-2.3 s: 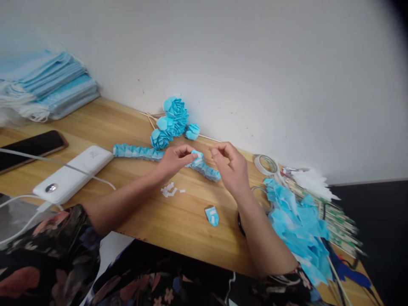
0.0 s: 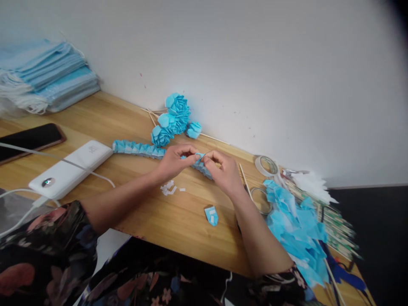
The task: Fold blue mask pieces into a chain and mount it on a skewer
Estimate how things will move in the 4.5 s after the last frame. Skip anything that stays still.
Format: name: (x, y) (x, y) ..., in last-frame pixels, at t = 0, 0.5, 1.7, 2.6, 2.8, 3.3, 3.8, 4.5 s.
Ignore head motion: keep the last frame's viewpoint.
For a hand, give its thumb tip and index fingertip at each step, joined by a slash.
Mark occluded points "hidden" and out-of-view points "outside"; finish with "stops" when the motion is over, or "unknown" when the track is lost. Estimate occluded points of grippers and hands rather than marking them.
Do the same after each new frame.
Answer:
folded blue mask petal: (200, 156) (200, 155) (195, 148) (201, 152) (206, 146) (202, 147) (200, 149) (199, 151)
left hand: (201, 157)/(197, 161) (201, 157)/(197, 160) (194, 143)/(190, 149) (196, 145)/(195, 155) (203, 152)/(197, 159) (202, 155)/(193, 159) (203, 156)/(194, 160) (200, 158)/(195, 163)
right hand: (205, 160)/(204, 165) (205, 159)/(204, 165) (191, 182)/(186, 190) (204, 160)/(210, 164) (208, 155)/(212, 160) (205, 155)/(207, 159) (207, 155)/(201, 157) (205, 158)/(201, 161)

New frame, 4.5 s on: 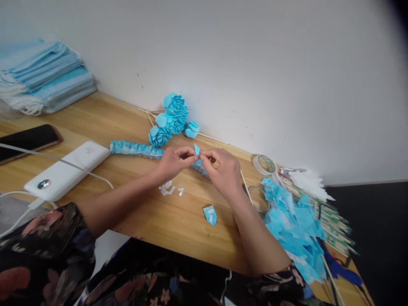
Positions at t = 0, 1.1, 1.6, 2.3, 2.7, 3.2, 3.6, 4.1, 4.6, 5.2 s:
left hand: (198, 158)/(193, 162) (202, 159)/(197, 160) (201, 159)/(194, 160) (198, 159)/(201, 152) (201, 159)/(196, 159) (198, 154)/(192, 157) (200, 156)/(194, 157) stops
right hand: (203, 157)/(199, 160) (203, 156)/(204, 139) (200, 160)/(200, 142) (204, 156)/(205, 138) (204, 156)/(204, 138) (204, 155)/(201, 158) stops

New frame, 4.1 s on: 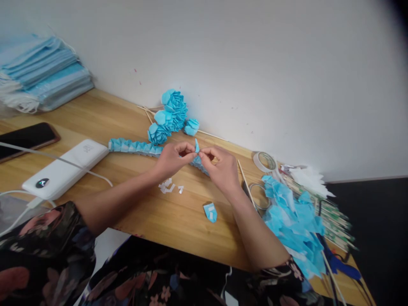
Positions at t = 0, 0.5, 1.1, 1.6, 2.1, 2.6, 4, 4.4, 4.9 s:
right hand: (201, 154)/(198, 158) (203, 154)/(198, 158) (204, 153)/(199, 157) (203, 153)/(198, 154) (202, 151)/(197, 152) (201, 153)/(198, 155) (207, 151)/(201, 152) (206, 149)/(202, 151) (206, 152)/(206, 157)

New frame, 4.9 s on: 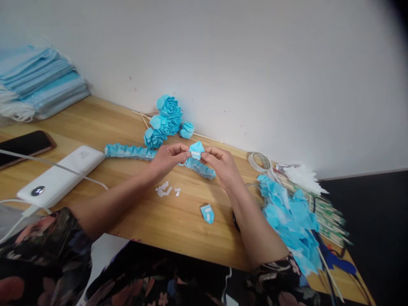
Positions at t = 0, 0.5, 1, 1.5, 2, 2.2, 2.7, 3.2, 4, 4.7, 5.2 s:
folded blue mask petal: (197, 150) (200, 145) (195, 147) (193, 148) (194, 149) (194, 150) (195, 151) (195, 151) (193, 149) (205, 142) (221, 149)
white tape backing strip: hidden hidden hidden hidden hidden hidden hidden hidden hidden (187, 146) (183, 164)
left hand: (192, 154)/(189, 157) (191, 150)/(188, 152) (190, 152)/(191, 153) (191, 153)/(188, 154) (189, 154)/(188, 154) (188, 154)/(189, 154) (189, 153)/(189, 156) (190, 152)/(190, 155) (186, 155)/(186, 157) (182, 148)/(180, 151) (182, 166)/(179, 169)
right hand: (201, 154)/(201, 159) (205, 150)/(204, 153) (197, 154)/(196, 158) (195, 155)/(194, 161) (195, 156)/(192, 160) (194, 157)/(192, 162) (194, 156)/(192, 161) (195, 156)/(193, 161) (195, 157)/(192, 161) (209, 148)/(206, 150) (224, 155)/(223, 158)

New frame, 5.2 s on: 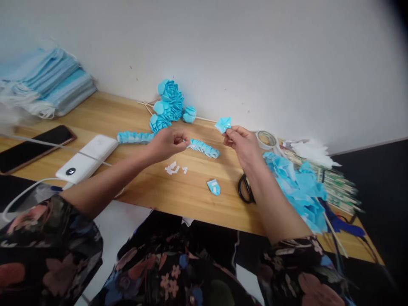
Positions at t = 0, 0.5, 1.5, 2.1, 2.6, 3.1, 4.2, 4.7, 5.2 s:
folded blue mask petal: (223, 126) (226, 136) (234, 133) (240, 132) (237, 134) (238, 134) (223, 142) stops
chain of folded blue mask pieces: (152, 138) (152, 138) (152, 138) (152, 138) (152, 138) (152, 138) (168, 136) stops
white tape backing strip: (187, 143) (178, 164) hidden hidden hidden hidden hidden hidden hidden
left hand: (187, 145)/(185, 148) (174, 160)/(175, 163) (214, 142)/(215, 144) (213, 150)/(211, 152) (214, 140)/(215, 140) (215, 151)/(216, 153) (221, 134)/(221, 132) (222, 134)/(225, 134) (225, 133)/(225, 135)
right hand: (226, 131)/(226, 135) (229, 141)/(228, 144) (237, 137)/(236, 143) (242, 137)/(241, 141) (240, 137)/(240, 143) (241, 137)/(241, 143) (228, 144)/(228, 150) stops

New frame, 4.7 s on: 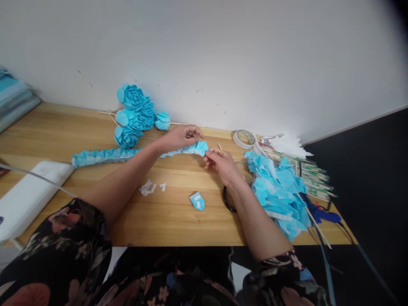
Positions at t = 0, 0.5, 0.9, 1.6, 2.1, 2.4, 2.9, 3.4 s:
folded blue mask petal: (201, 149) (200, 149) (200, 150) (202, 150) (200, 161) stops
left hand: (199, 141)/(202, 140) (202, 140)/(203, 141) (199, 146)/(203, 141) (200, 147)/(204, 143) (198, 144)/(197, 147) (205, 132)/(209, 131) (168, 267)/(178, 276) (149, 241)/(160, 249)
right hand: (204, 151)/(207, 158) (202, 152)/(206, 159) (203, 152)/(204, 158) (195, 155)/(195, 153) (215, 148)/(213, 142) (222, 139)/(217, 142) (177, 174)/(167, 174) (141, 159)/(137, 167)

